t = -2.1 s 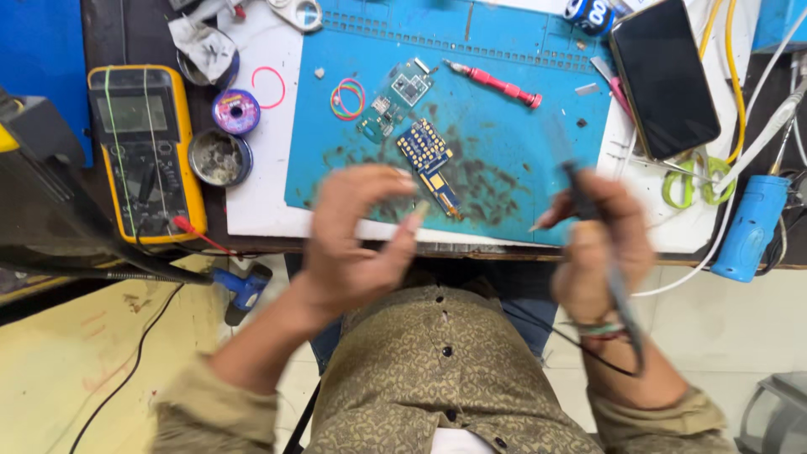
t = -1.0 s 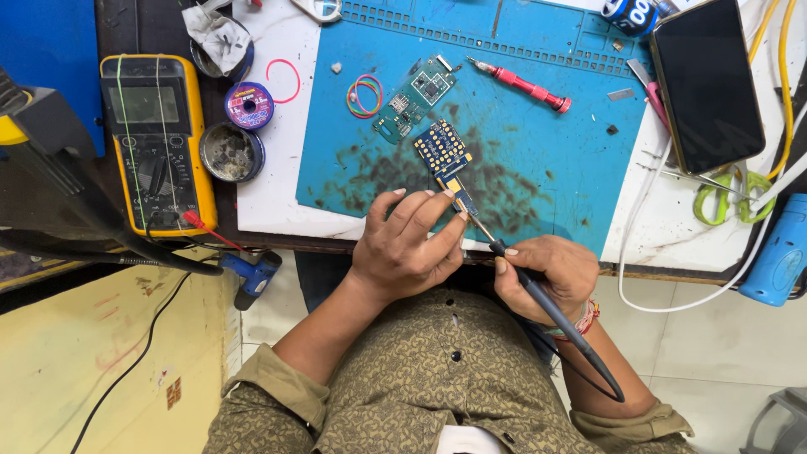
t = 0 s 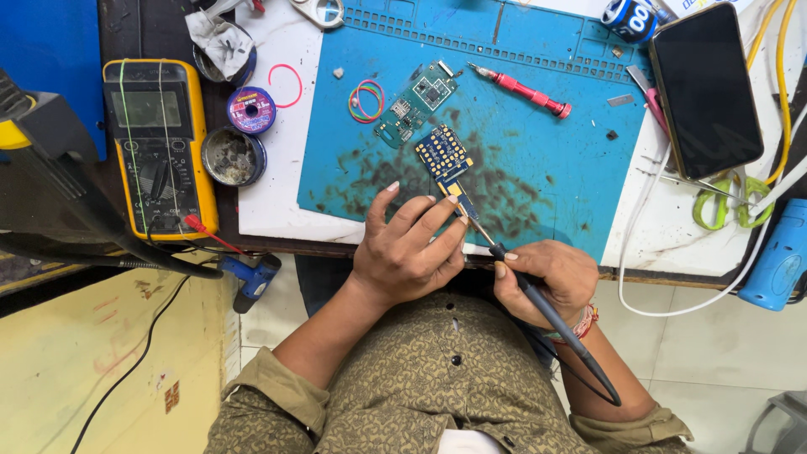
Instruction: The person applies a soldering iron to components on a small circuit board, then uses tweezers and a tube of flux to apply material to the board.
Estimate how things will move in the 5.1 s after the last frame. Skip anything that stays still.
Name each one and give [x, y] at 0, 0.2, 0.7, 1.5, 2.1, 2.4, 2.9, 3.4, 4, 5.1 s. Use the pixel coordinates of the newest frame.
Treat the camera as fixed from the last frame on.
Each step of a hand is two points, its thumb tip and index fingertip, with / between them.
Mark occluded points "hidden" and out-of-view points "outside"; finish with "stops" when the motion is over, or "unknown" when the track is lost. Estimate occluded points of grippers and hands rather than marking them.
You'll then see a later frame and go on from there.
left hand: [459, 240]/[460, 221] [460, 239]/[461, 221] [459, 241]/[461, 220] [458, 237]/[459, 215] [458, 238]/[458, 216] [458, 239]/[458, 216] [459, 239]/[457, 217] [459, 240]/[457, 217] [459, 242]/[457, 218] [446, 236]/[432, 233]
right hand: [500, 260]/[511, 259] [499, 260]/[510, 257] [498, 259]/[508, 256] [496, 259]/[505, 253] [494, 258]/[502, 252] [493, 258]/[502, 252] [491, 257]/[501, 251] [490, 257]/[500, 250] [489, 257]/[498, 248] [495, 249]/[509, 240]

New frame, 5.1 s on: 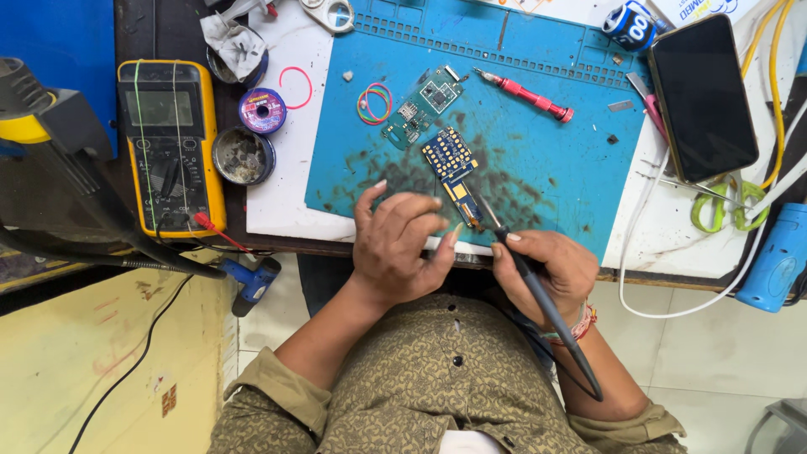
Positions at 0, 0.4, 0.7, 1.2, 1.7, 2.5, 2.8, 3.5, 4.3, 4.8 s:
left hand: [451, 233]/[436, 231] [456, 228]/[457, 208] [457, 227]/[457, 209] [457, 227]/[458, 209] [457, 228]/[458, 208] [456, 225]/[447, 190] [455, 225]/[449, 189] [450, 219]/[460, 165] [451, 218]/[460, 166] [451, 218]/[460, 174]

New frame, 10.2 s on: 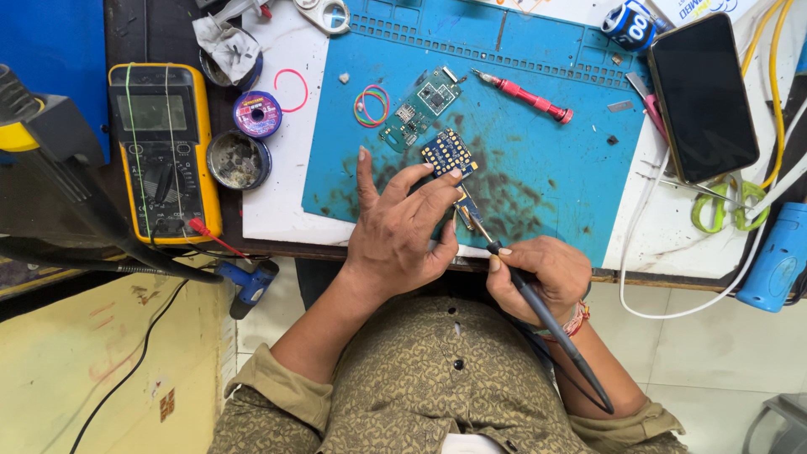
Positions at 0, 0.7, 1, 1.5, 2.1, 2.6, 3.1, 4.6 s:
blue circuit board with gold pads: [453, 169] [452, 169] [452, 169] [452, 170] [452, 170] [452, 170] [451, 171] [469, 183]
left hand: [451, 223]/[457, 193] [451, 224]/[457, 192] [451, 223]/[457, 193] [450, 223]/[456, 193] [450, 223]/[456, 193] [449, 224]/[456, 193] [450, 225]/[456, 194] [460, 203]/[457, 143]
right hand: [497, 254]/[506, 254] [494, 254]/[504, 254] [494, 253]/[504, 252] [494, 253]/[502, 251] [491, 253]/[502, 249] [490, 252]/[501, 249] [498, 250]/[509, 247] [514, 245]/[529, 240]

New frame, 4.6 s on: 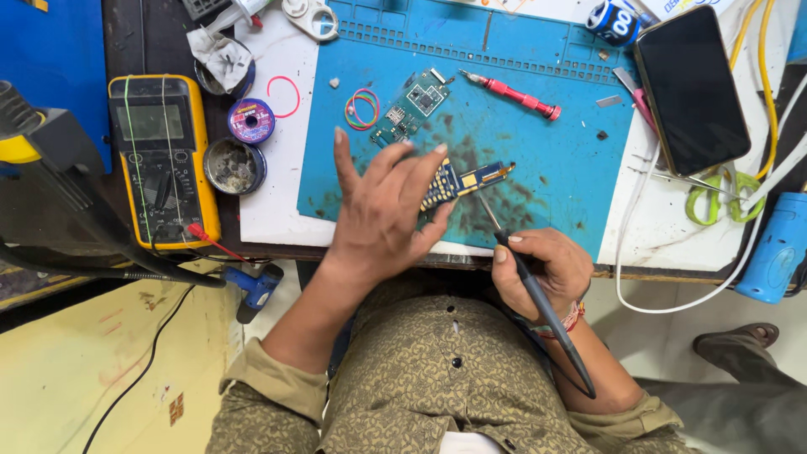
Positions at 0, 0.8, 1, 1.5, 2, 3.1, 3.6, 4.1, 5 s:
soldering iron with dark handle: [528, 280] [520, 272] [520, 272] [519, 280] [515, 278] [512, 275] [509, 272] stops
blue circuit board with gold pads: [455, 184] [454, 196] [453, 196] [453, 198] [452, 197] [450, 198] [449, 199] [450, 201] [454, 204]
left hand: [448, 205]/[441, 145] [447, 220]/[431, 173] [448, 220]/[430, 174] [448, 220]/[430, 174] [445, 219]/[429, 174] [445, 219]/[429, 176] [444, 220]/[428, 177] [444, 222]/[429, 179] [449, 228]/[433, 182]
right hand: [503, 244]/[517, 238] [494, 238]/[506, 236] [496, 237]/[506, 235] [495, 244]/[505, 242] [487, 242]/[499, 241] [484, 243]/[496, 240] stops

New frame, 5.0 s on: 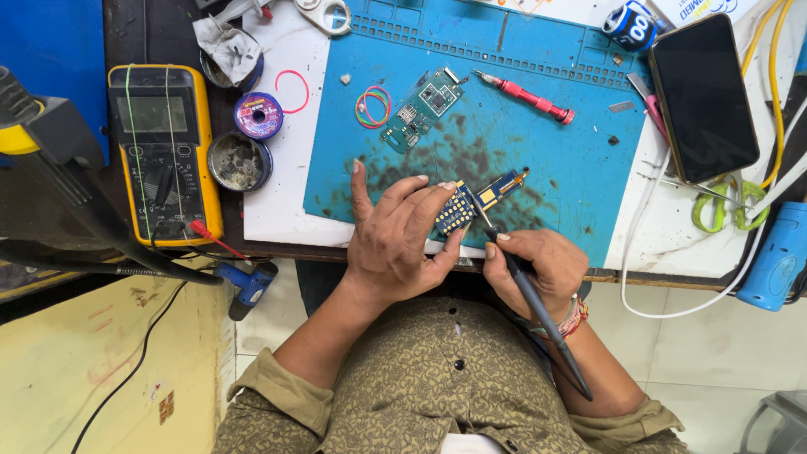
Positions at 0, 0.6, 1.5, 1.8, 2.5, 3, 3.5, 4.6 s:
soldering iron with dark handle: [518, 276] [517, 276] [515, 274] [538, 274] stops
right hand: [491, 244]/[505, 239] [490, 243]/[503, 238] [488, 241]/[502, 234] [511, 241]/[525, 231] [516, 235]/[528, 232] stops

